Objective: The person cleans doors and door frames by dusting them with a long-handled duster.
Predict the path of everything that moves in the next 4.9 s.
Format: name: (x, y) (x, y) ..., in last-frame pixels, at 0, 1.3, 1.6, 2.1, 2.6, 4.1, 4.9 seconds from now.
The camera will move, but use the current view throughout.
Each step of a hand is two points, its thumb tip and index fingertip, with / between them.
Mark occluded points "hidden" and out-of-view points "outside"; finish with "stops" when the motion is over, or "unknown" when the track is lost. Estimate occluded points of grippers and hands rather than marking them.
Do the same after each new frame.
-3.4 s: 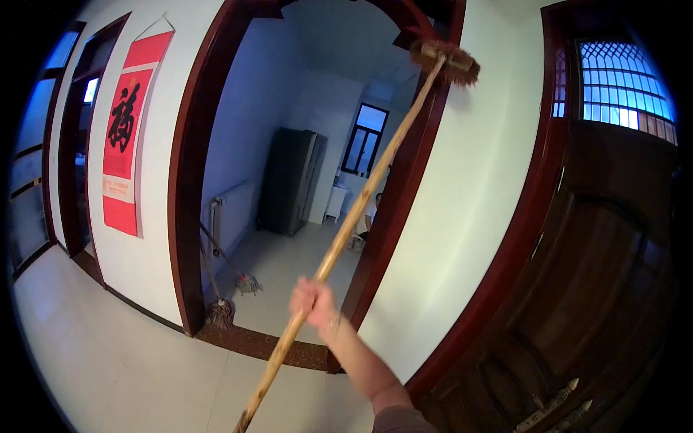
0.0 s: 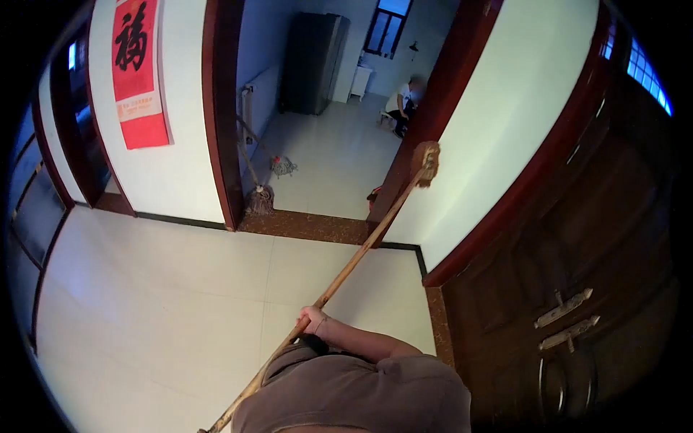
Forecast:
long wooden-handled duster: hidden (350, 231) (341, 272) (357, 249) (392, 145) (348, 269) (367, 186)

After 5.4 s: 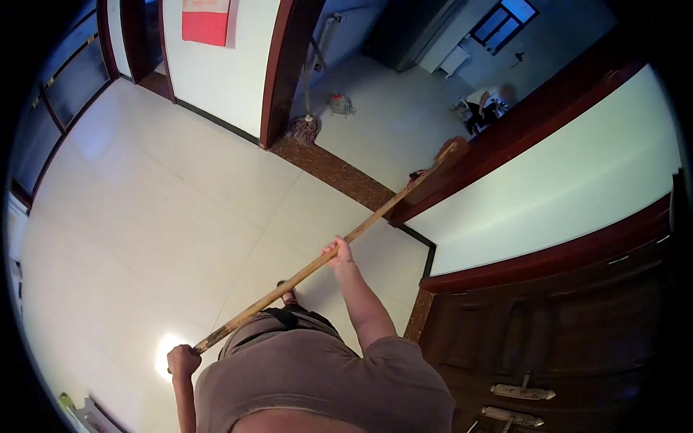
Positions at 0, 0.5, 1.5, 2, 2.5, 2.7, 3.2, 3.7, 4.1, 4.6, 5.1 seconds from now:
long wooden-handled duster: (353, 235) (324, 273) (366, 238) (333, 265) (330, 259) (351, 237) (347, 237) (330, 254) (346, 230) (332, 242) (333, 241)
left hand: (193, 356)/(191, 356) (156, 376)/(155, 377) (201, 357)/(196, 356) (166, 370)/(164, 372) (171, 361)/(168, 364) (185, 352)/(183, 355) (200, 337)/(196, 339) (182, 347)/(182, 350) (215, 321)/(210, 324) (220, 315)/(217, 319) (220, 316)/(219, 319)
right hand: (335, 235)/(336, 244) (298, 276)/(300, 283) (339, 245)/(340, 252) (308, 265)/(310, 272) (309, 261)/(311, 267) (328, 243)/(328, 249) (325, 239)/(323, 243) (307, 258)/(306, 261) (322, 234)/(322, 237) (306, 247)/(306, 250) (305, 246)/(306, 249)

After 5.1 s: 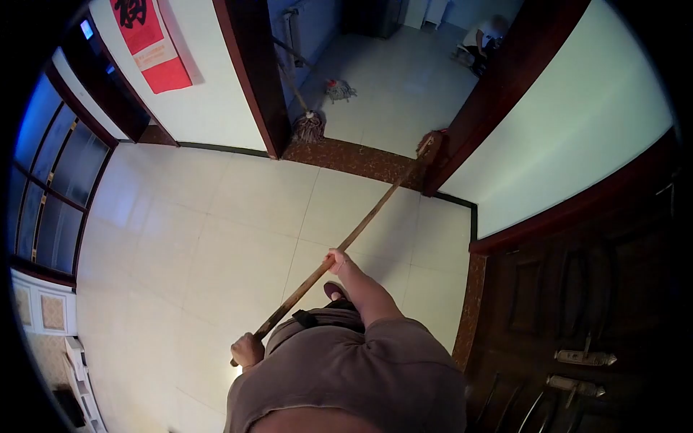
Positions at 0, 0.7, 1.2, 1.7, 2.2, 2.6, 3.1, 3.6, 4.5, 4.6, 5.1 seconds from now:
long wooden-handled duster: (349, 240) (333, 271) (316, 291) (328, 260) (327, 275) (320, 286) (335, 259) (390, 161) (301, 83) (274, 81) (159, 90)
left hand: (252, 340)/(251, 343) (230, 366)/(229, 369) (214, 382)/(213, 386) (231, 363)/(231, 366) (238, 368)/(238, 370) (215, 382)/(214, 384) (238, 363)/(236, 363) (268, 315)/(266, 315) (266, 289)/(262, 289) (264, 296)/(259, 296) (248, 298)/(246, 300)
right hand: (326, 250)/(328, 253) (306, 283)/(307, 285) (287, 307)/(288, 307) (300, 277)/(303, 277) (312, 281)/(314, 284) (299, 297)/(300, 299) (295, 287)/(299, 287) (332, 207)/(339, 205) (251, 160)/(264, 159) (230, 170)/(243, 165) (150, 169)/(157, 166)

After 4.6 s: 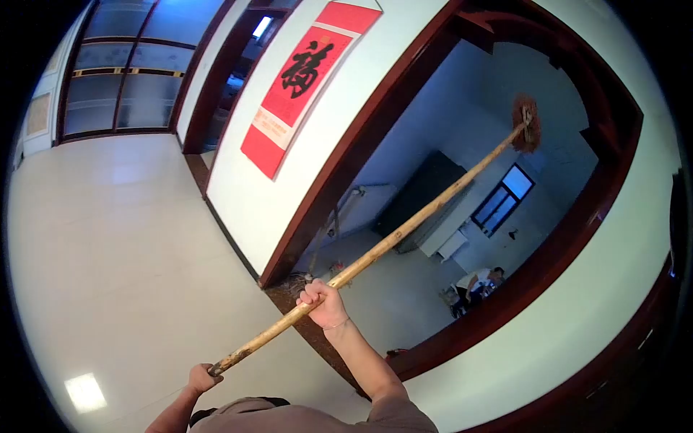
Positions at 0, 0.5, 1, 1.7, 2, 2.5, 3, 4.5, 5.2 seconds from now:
long wooden-handled duster: (367, 259) (321, 197) (342, 159) (299, 230) (290, 221) (252, 287) (245, 292) (257, 276) (221, 346)
left hand: (221, 378)/(214, 374) (216, 369)/(209, 369) (234, 318)/(224, 319) (200, 380)/(196, 384) (196, 379)/(192, 382) (167, 432)/outside outside (155, 410)/(152, 411) outside
right hand: (314, 287)/(323, 292) (279, 234)/(285, 238) (310, 169)/(317, 177) (260, 265)/(270, 268) (247, 262)/(259, 264) (203, 339)/(209, 339) (198, 342)/(202, 345) (219, 304)/(223, 304) (188, 373)/(191, 373)

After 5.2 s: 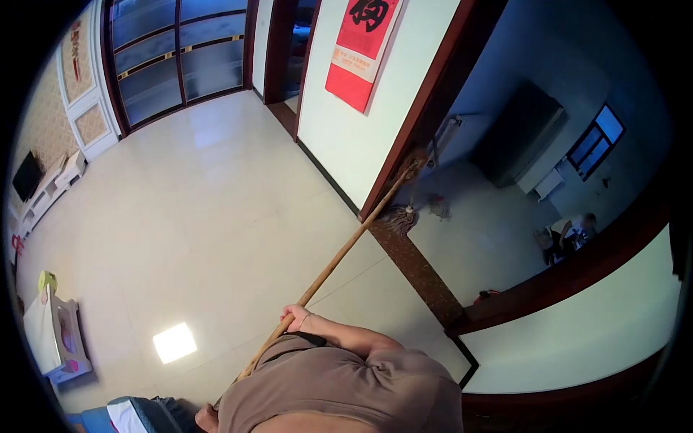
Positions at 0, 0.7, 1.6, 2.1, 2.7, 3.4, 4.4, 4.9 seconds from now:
long wooden-handled duster: (317, 284) (300, 266) (308, 279) (332, 238) (324, 260) (318, 261) (291, 272) (282, 280)
left hand: (211, 405)/(211, 409) (204, 414)/(200, 418) (195, 397)/(189, 400) (212, 361)/(205, 362) (205, 368)/(198, 369) (221, 340)/(213, 340) (181, 366)/(176, 367) (171, 364)/(167, 365)
right hand: (282, 312)/(284, 313) (254, 317)/(261, 320) (279, 296)/(281, 298) (305, 251)/(308, 255) (299, 272)/(301, 273) (293, 271)/(295, 272) (263, 285)/(264, 288) (257, 292)/(257, 294)

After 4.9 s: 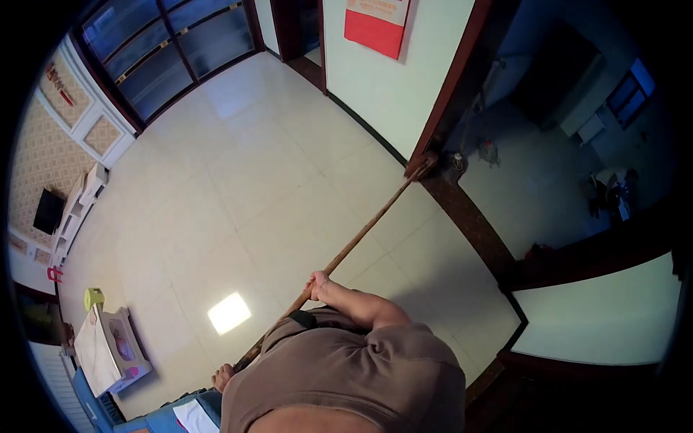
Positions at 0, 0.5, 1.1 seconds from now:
long wooden-handled duster: (337, 261) (374, 229) (373, 233)
left hand: (232, 368)/(228, 371) (275, 341)/(270, 342) (267, 345)/(267, 348)
right hand: (310, 275)/(311, 277) (350, 241)/(353, 244) (345, 249)/(346, 251)

